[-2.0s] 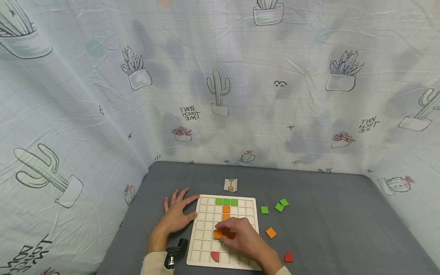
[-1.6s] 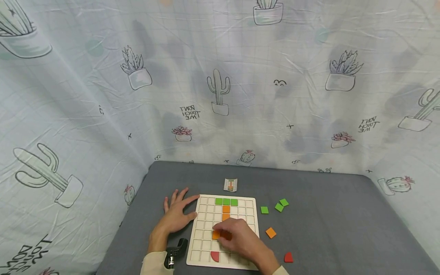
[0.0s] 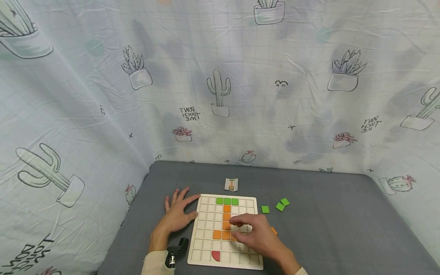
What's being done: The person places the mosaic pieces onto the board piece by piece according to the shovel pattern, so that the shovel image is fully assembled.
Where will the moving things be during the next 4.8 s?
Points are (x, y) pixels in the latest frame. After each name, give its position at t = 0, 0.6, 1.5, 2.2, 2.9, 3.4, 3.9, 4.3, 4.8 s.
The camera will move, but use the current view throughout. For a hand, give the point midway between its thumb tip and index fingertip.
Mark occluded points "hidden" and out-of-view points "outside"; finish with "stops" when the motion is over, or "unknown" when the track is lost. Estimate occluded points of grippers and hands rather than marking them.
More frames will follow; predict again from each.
red quarter-circle tile: (289, 259) (289, 259) (289, 259) (288, 259) (286, 252) (283, 252) (283, 250) (280, 247) (278, 247)
right hand: (229, 231) (256, 232) (283, 250) (286, 259) (286, 254) (279, 255) (284, 252) (278, 247) (273, 248)

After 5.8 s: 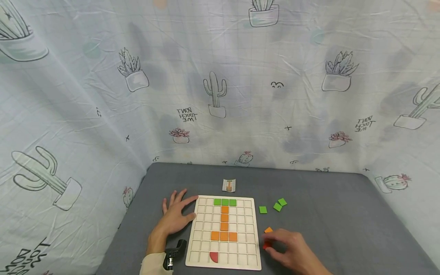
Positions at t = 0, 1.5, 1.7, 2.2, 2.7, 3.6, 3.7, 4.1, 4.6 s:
red quarter-circle tile: (267, 245) (234, 259) stops
right hand: (262, 247) (226, 265) (226, 266) (226, 264) (225, 263) (252, 241) (257, 239) (269, 234) (277, 231)

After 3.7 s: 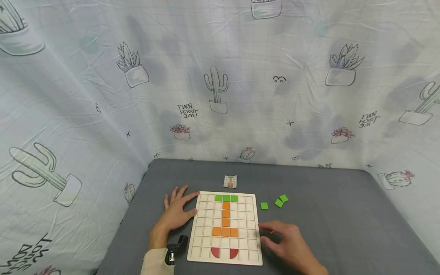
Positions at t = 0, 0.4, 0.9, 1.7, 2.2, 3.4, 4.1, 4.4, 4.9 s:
orange square tile: (270, 228) (270, 228) (270, 228) (270, 228) (271, 228) (271, 227) (260, 229) (252, 231) (237, 234)
right hand: (258, 235) (270, 230) (278, 227) (274, 230) (272, 230) (272, 229) (260, 231) (251, 233) (237, 237)

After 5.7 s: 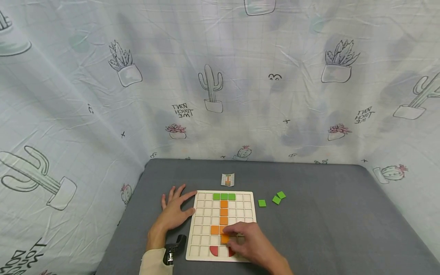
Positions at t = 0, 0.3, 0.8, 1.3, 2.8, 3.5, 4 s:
right hand: (223, 242) (221, 243) (220, 243) (220, 243) (266, 220) (286, 199) (281, 194)

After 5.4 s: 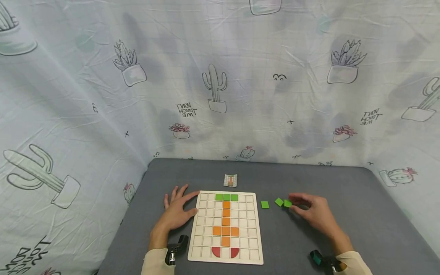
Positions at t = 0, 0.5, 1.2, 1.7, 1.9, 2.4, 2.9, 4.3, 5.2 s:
green square tile: (287, 203) (279, 219) (252, 232) (240, 239) (237, 241) stops
right hand: (289, 204) (279, 220) (252, 233) (238, 241) (236, 243) (233, 244) (233, 244) (283, 207) (281, 202)

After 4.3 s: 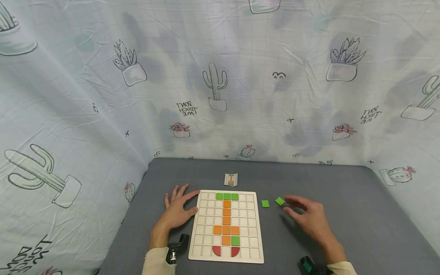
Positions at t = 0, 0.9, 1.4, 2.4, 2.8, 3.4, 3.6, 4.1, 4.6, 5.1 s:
green square tile: (280, 201) (280, 200) (280, 201) (274, 206) (259, 216) (240, 233) (235, 239) (228, 245) (227, 248) (226, 250)
right hand: (283, 206) (282, 201) (281, 201) (274, 207) (260, 217) (239, 235) (234, 240) (227, 248) (225, 250) (224, 253)

